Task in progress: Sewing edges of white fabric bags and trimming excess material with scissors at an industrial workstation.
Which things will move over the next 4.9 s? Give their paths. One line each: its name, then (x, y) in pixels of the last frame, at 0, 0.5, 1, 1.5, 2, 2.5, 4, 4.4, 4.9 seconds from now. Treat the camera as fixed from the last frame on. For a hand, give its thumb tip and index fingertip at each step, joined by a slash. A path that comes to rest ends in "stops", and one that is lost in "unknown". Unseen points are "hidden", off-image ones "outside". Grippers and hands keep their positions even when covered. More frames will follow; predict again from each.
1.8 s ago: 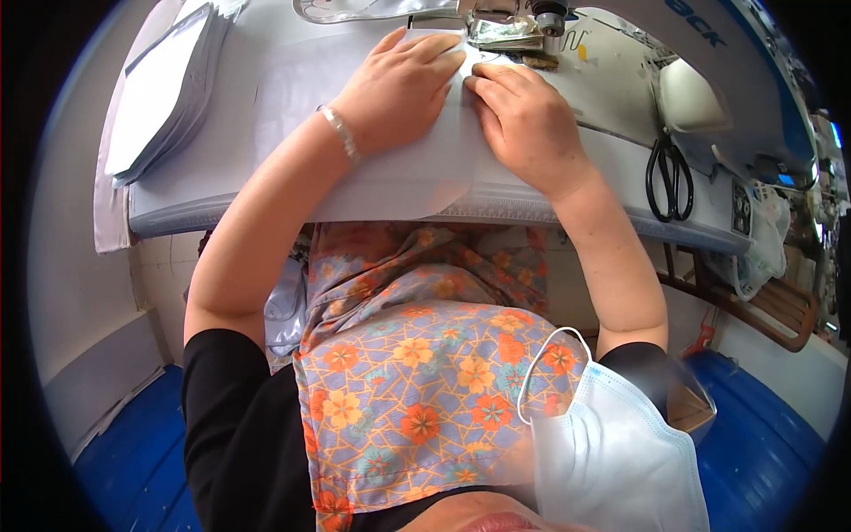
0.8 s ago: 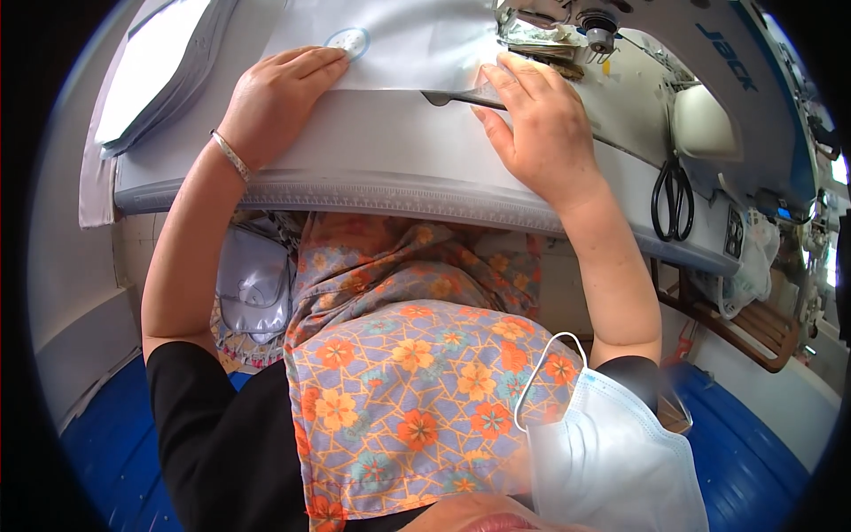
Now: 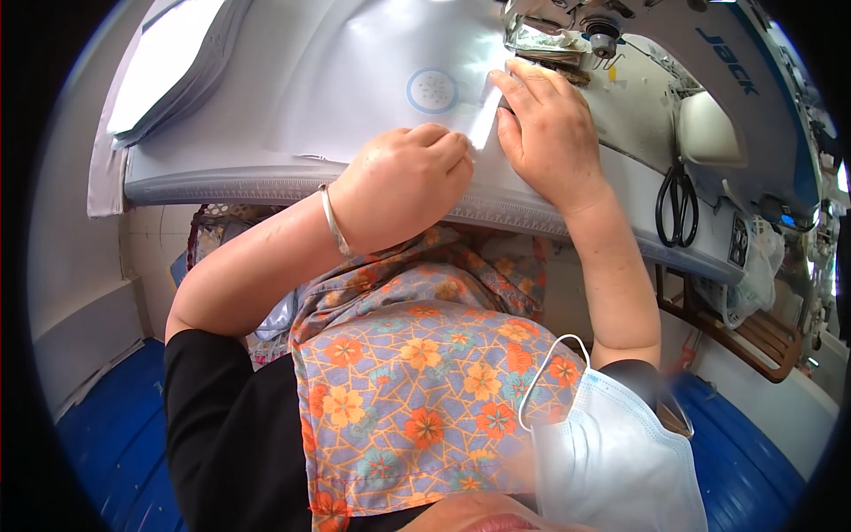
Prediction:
black scissors: (675, 189) (675, 189) (675, 189) (675, 189) (675, 189) (675, 189) (672, 177) (548, 261) (439, 220)
white bag with cartoon print: hidden hidden hidden (296, 24) (299, 3) (291, 0) (295, 184) (326, 283) (331, 256)
white bag with blue round logo: (392, 80) (409, 38) (402, 41) (402, 70) (416, 22) (411, 20) (411, 109) (392, 98) (384, 85)
left hand: (443, 184)/(453, 165) (405, 91)/(432, 66) (385, 118)/(399, 99) (467, 157)/(477, 137) (458, 76)/(480, 61) (324, 45)/(341, 25) (441, 267)/(441, 260) (338, 181)/(341, 176) (316, 187)/(315, 182)

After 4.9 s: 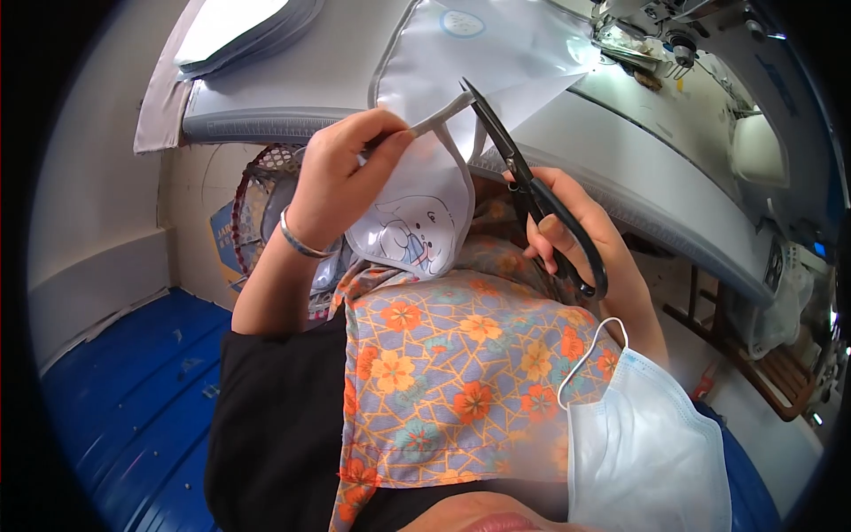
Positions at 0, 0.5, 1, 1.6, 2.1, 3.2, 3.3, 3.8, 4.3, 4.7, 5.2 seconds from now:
black scissors: (528, 189) (725, 207) (739, 162) (730, 197) stops
white bag with cartoon print: (410, 206) (297, 215) (325, 243) stops
white bag with blue round logo: (476, 60) (506, 84) (506, 84) (508, 55) (518, 11) outside stops
white bag with blue round logo: hidden hidden hidden hidden hidden outside outside outside (456, 99) (468, 98) (489, 77)
left hand: (402, 139)/(401, 136) (266, 174)/(264, 175) (510, 192)/(535, 118) (562, 189)/(586, 159) (575, 103)/(588, 90) (292, 1)/(286, 6) outside/(279, 7) outside (553, 85)/(574, 66) (571, 76)/(597, 58) (536, 113)/(567, 90)
right hand: (541, 211)/(507, 178) (721, 218)/(726, 189) (727, 162)/(731, 144) (625, 101)/(606, 78) (622, 101)/(602, 72) (634, 100)/(622, 80) (634, 98)/(622, 78) (627, 93)/(615, 75) (577, 131)/(581, 91) (588, 125)/(589, 90) (603, 109)/(596, 83)

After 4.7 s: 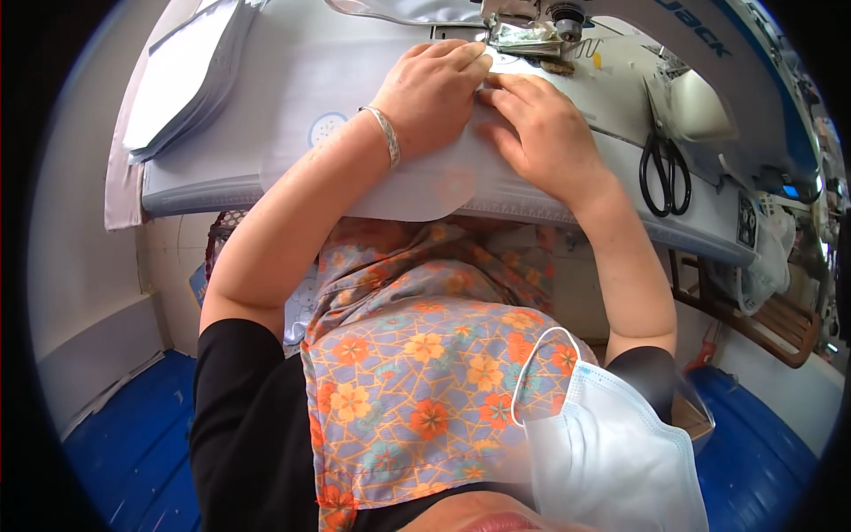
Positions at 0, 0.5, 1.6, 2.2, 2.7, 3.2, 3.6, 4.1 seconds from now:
white bag with blue round logo: (406, 9) (406, 9) hidden hidden hidden hidden (285, 29) (285, 20)
white bag with blue round logo: (372, 136) (385, 111) (389, 49) (386, 89) (394, 44) (389, 49) (401, 59) (410, 23)
left hand: (467, 85)/(489, 59) (436, 132)/(463, 100) (338, 96)/(353, 74) (438, 177)/(447, 157) (402, 90)/(425, 68) (374, 111)/(391, 84) (461, 155)/(471, 129) (438, 73)/(463, 54)
right hand: (492, 129)/(485, 94) (504, 109)/(491, 85) (480, 100)/(478, 66) (499, 99)/(486, 70) (496, 94)/(487, 71) (494, 95)/(488, 66) (511, 96)/(492, 76) (501, 94)/(487, 70)

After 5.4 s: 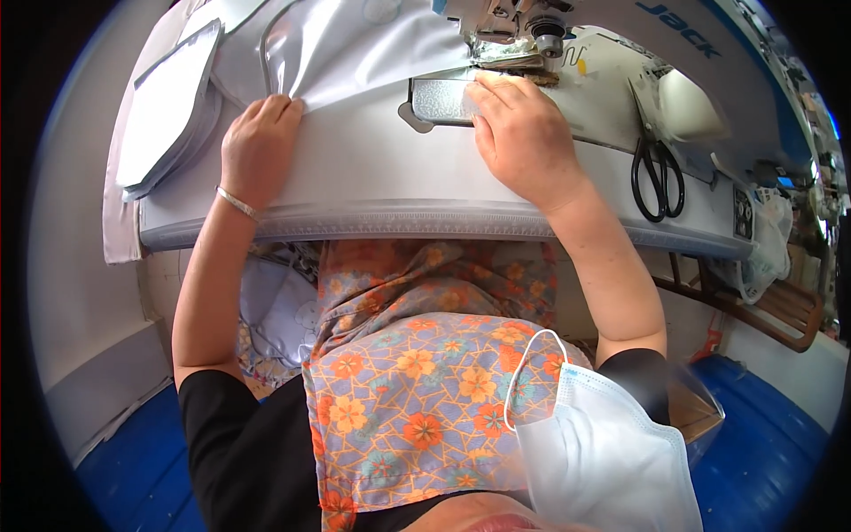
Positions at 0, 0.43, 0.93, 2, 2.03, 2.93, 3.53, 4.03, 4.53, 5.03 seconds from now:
black scissors: (654, 162) (654, 162) (650, 160) (394, 234) (392, 234) (650, 163) stops
white bag with blue round logo: (243, 64) (262, 223) (277, 232) (224, 190) (225, 189) (279, 320) stops
white bag with blue round logo: (366, 47) (374, 142) (381, 145) (351, 107) (352, 107) (378, 135) (377, 103) (380, 57) (372, 29) (393, 2)
left hand: (286, 118)/(296, 99) (421, 277)/(423, 266) (452, 270)/(444, 266) (331, 193)/(322, 198) (329, 197)/(322, 200) (356, 245)/(353, 210) (456, 202)/(464, 171) (452, 125)/(455, 111) (441, 63)/(449, 56) outside
right hand: (479, 116)/(468, 86) (492, 112)/(471, 86) (655, 162)/(660, 134) (411, 248)/(402, 220) (414, 250)/(404, 220) (572, 119)/(560, 105) (495, 100)/(472, 86) (494, 101)/(470, 85) (495, 92)/(477, 70) (505, 94)/(485, 81)

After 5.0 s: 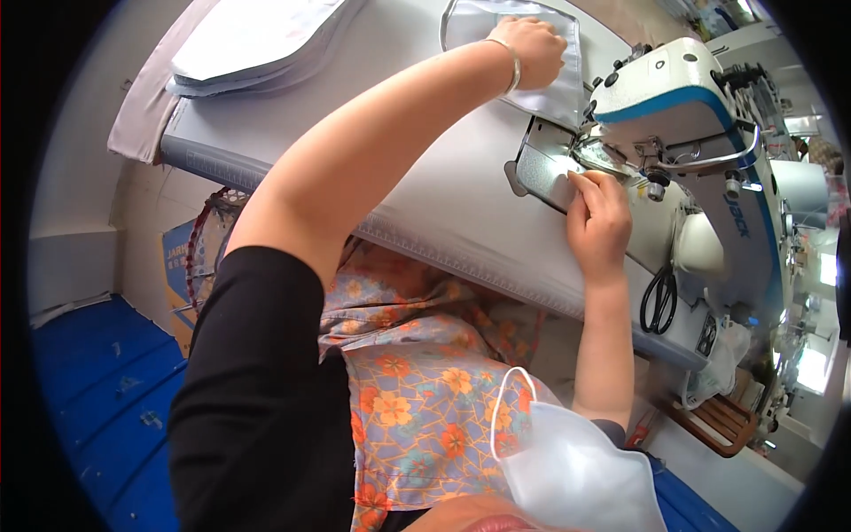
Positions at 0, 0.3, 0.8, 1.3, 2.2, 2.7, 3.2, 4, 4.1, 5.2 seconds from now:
white bag with blue round logo: (519, 60) (508, 62) (492, 62) (502, 65) stops
white bag with blue round logo: hidden hidden hidden (244, 22) (287, 22) (298, 17) (256, 11) (447, 200) (448, 191) (486, 141)
left hand: (546, 68)/(541, 62) (527, 52)/(513, 28) (437, 16)/(442, 2) outside (289, 47)/(279, 34) (259, 20)/(265, 22) outside (529, 186)/(550, 168) (530, 175)/(560, 158) (418, 169)/(460, 158)
right hand: (581, 191)/(573, 174) (557, 193)/(550, 162) (486, 181)/(507, 128) (534, 235)/(543, 201) (538, 229)/(543, 199) (536, 228)/(542, 197) (538, 229)/(545, 199) (530, 234)/(535, 199) (550, 215)/(549, 189) (569, 202)/(561, 179)

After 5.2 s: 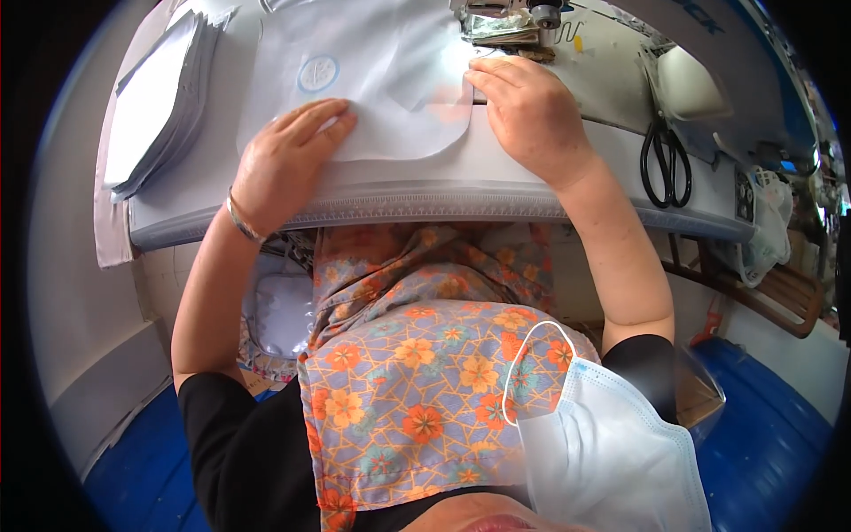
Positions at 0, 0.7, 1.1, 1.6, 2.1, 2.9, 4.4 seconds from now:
white bag with blue round logo: (312, 5) (271, 24) (242, 41) (244, 44) (233, 44) (232, 47) (273, 151)
white bag with blue round logo: (362, 82) (349, 52) (337, 88) (360, 74) (361, 53) (356, 65) (394, 108)
left hand: (316, 147)/(350, 113) (321, 109)/(341, 85) (382, 167)/(395, 137) (411, 137)/(427, 109) (321, 110)/(336, 81) (429, 140)/(440, 108) (402, 241)/(400, 235)
right hand: (496, 95)/(470, 74) (470, 97)/(458, 60) (472, 96)/(457, 62) (479, 94)/(460, 63) (472, 96)/(452, 62) (480, 92)/(461, 65) (479, 98)/(454, 72)

